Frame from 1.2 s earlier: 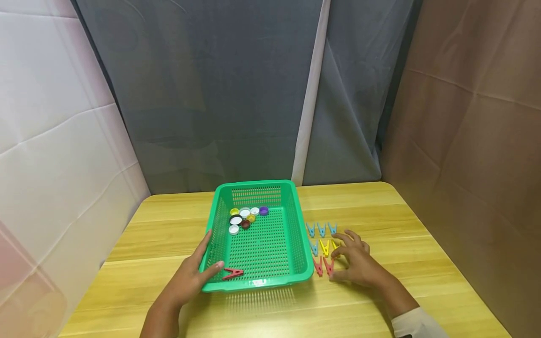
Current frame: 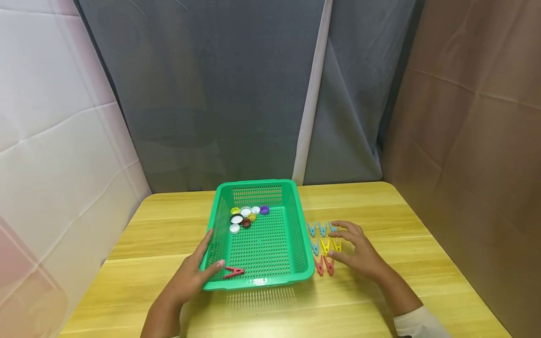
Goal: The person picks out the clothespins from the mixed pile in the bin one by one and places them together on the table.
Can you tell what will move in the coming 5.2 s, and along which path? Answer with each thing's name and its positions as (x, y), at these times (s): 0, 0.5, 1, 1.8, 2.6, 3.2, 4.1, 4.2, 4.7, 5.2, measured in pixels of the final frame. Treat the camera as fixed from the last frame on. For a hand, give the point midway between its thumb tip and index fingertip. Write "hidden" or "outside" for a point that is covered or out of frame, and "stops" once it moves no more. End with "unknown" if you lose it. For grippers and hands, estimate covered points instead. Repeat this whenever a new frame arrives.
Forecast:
red clothespin: (235, 272) (235, 272) (235, 272) (235, 272) (233, 273) (233, 271) (236, 264) (239, 263) (251, 256) (256, 252)
right hand: (315, 244) (280, 235) (246, 240) (227, 268) (231, 271) (230, 272) (237, 266) (237, 264) (238, 261) (240, 253)

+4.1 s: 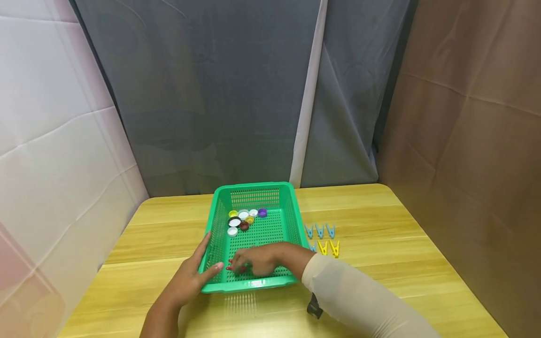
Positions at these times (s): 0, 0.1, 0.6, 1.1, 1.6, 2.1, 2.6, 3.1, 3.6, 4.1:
red clothespin: (234, 267) (238, 266) (250, 258) (254, 255) (260, 251) (282, 249) (309, 246) (332, 247) (338, 254) (339, 263)
right hand: (235, 269) (235, 267) (236, 263) (238, 256) (243, 252) (263, 252) (291, 246) (313, 249) (320, 253) (321, 262)

